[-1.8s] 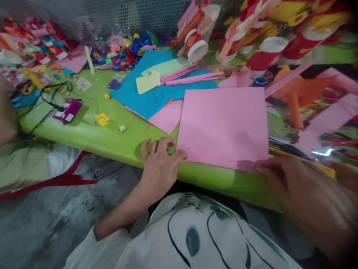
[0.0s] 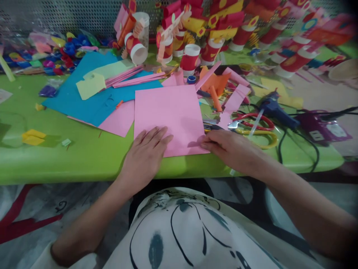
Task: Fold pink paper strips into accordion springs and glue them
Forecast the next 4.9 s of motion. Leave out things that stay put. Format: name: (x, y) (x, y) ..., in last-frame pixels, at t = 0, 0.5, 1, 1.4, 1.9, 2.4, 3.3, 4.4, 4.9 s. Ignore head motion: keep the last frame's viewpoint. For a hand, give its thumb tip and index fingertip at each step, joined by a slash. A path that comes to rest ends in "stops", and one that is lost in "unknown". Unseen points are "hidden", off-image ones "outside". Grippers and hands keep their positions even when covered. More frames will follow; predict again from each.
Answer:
large pink paper sheet: (169, 121) (168, 121) (168, 121) (168, 121) (169, 122) (168, 120) (171, 121) (178, 121) (178, 121)
left hand: (161, 150)/(172, 137) (163, 149)/(172, 136) (164, 148)/(171, 135) (169, 149)/(172, 135) (172, 150)/(173, 135) (169, 150)/(170, 131) (163, 150)/(167, 126) (144, 173)/(151, 154) (158, 172)/(157, 154)
right hand: (204, 142)/(200, 145) (204, 144)/(200, 147) (206, 146)/(204, 149) (204, 146)/(205, 150) (211, 147)/(209, 149) (185, 165)/(173, 150) (163, 182)/(166, 151) (194, 172)/(195, 151) (203, 168)/(194, 153)

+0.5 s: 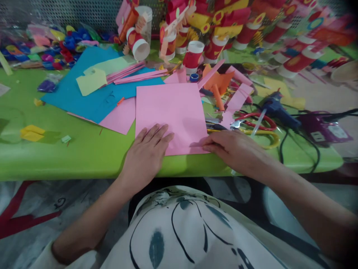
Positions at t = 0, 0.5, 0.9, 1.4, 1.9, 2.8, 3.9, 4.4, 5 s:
large pink paper sheet: (170, 120) (170, 119) (170, 119) (171, 120) (170, 118) (174, 120) (180, 120) (180, 120) (177, 124)
left hand: (165, 147)/(174, 135) (166, 147)/(173, 134) (171, 147)/(174, 133) (174, 149)/(174, 133) (170, 148)/(172, 130) (164, 149)/(169, 124) (145, 171)/(153, 153) (159, 171)/(159, 152) (143, 165)/(149, 158)
right hand: (206, 143)/(202, 146) (208, 145)/(205, 148) (206, 145)/(207, 149) (213, 146)/(211, 148) (187, 164)/(175, 148) (165, 180)/(168, 149) (195, 171)/(197, 150) (204, 167)/(196, 151) (214, 162)/(203, 156)

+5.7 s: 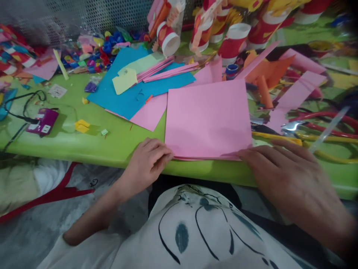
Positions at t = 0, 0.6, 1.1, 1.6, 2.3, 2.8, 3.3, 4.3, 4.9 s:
left hand: (171, 156)/(173, 156) (170, 149)/(167, 154) (170, 149)/(166, 149) (165, 151)/(172, 150) (218, 148)/(238, 143) (218, 151)/(234, 149) (210, 151)/(241, 157) (209, 142)/(217, 129) (165, 138)/(169, 116)
right hand: (256, 160)/(239, 155) (247, 153)/(239, 150) unknown

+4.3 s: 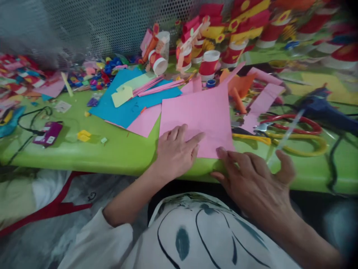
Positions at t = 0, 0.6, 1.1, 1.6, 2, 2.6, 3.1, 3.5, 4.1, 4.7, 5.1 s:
large pink paper sheet: (196, 125) (195, 126) (198, 126) (219, 120) (219, 119) (219, 116) (220, 116) (221, 114) (219, 113) stops
wide pink paper strip: (177, 160) (177, 160) (161, 161) (212, 152) (208, 153) (201, 156) (207, 151) (210, 153) (207, 155) (210, 157) (211, 156)
left hand: (194, 144)/(201, 133) (156, 143)/(159, 123) (216, 158)/(217, 150) (213, 152)/(211, 149) (209, 149)/(207, 148) (222, 157)/(219, 151) (228, 159)/(224, 150) (210, 152)/(220, 155) (216, 157)/(212, 158) (223, 159)/(220, 151) (222, 159)/(221, 153)
right hand: (215, 169)/(221, 148) (213, 169)/(219, 148) (233, 164)/(242, 144) (250, 155)/(248, 140) (246, 150)/(243, 143) (248, 151)/(240, 144) (246, 150)/(237, 145) (242, 149)/(233, 142) (243, 150)/(232, 143) (243, 150)/(232, 142) (240, 150)/(230, 141)

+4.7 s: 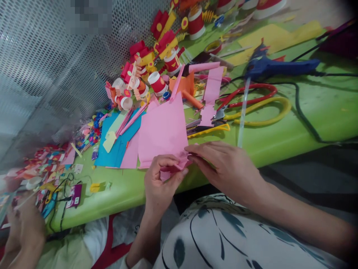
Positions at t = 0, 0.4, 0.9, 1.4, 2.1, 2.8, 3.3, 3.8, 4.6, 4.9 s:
large pink paper sheet: (163, 134) (162, 134) (163, 134) (162, 133) (161, 135) (156, 138) (157, 139) (159, 144) stops
wide pink paper strip: (169, 174) (168, 174) (170, 171) (166, 172) (169, 163) (165, 169) (154, 178) (154, 178) hidden hidden
left hand: (185, 169)/(177, 165) (184, 169)/(178, 166) (182, 169)/(181, 157) (182, 165)/(184, 164) (188, 162)/(184, 162) (171, 170)/(172, 160) (145, 173)/(148, 168) (147, 172)/(147, 168) (181, 168)/(189, 165) (177, 166)/(190, 163)
right hand: (194, 155)/(185, 150) (193, 156)/(184, 150) (194, 155)/(184, 151) (201, 156)/(186, 149) (196, 161)/(190, 159) (191, 164)/(180, 161) (186, 160)/(181, 161) (187, 157)/(186, 157) (195, 159)/(192, 161) (207, 154)/(201, 154)

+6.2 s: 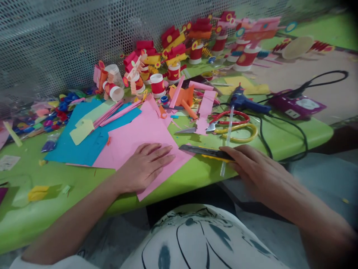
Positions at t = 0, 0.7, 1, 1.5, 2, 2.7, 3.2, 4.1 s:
large pink paper sheet: (145, 142) (148, 145) (147, 147) (145, 146) (145, 146) (148, 146) (153, 146) (153, 146)
wide pink paper strip: (167, 173) (170, 179) (170, 180) (166, 181) (166, 185) (174, 185) stops
yellow utility knife: (210, 154) (218, 170) (214, 175) (204, 182) (202, 190) (201, 185) (205, 181) (195, 191)
left hand: (162, 168)/(175, 157) (164, 174)/(179, 163) (164, 174)/(179, 163) (164, 175)/(178, 163) (166, 176)/(181, 166) (169, 171)/(184, 157) (151, 185)/(166, 175) (152, 186)/(166, 173)
right hand: (233, 163)/(221, 148) (242, 182)/(226, 164) (236, 190)/(222, 170) (222, 201)/(212, 177) (218, 208)/(209, 184) (215, 205)/(207, 180) (220, 197)/(212, 176) (210, 209)/(200, 187)

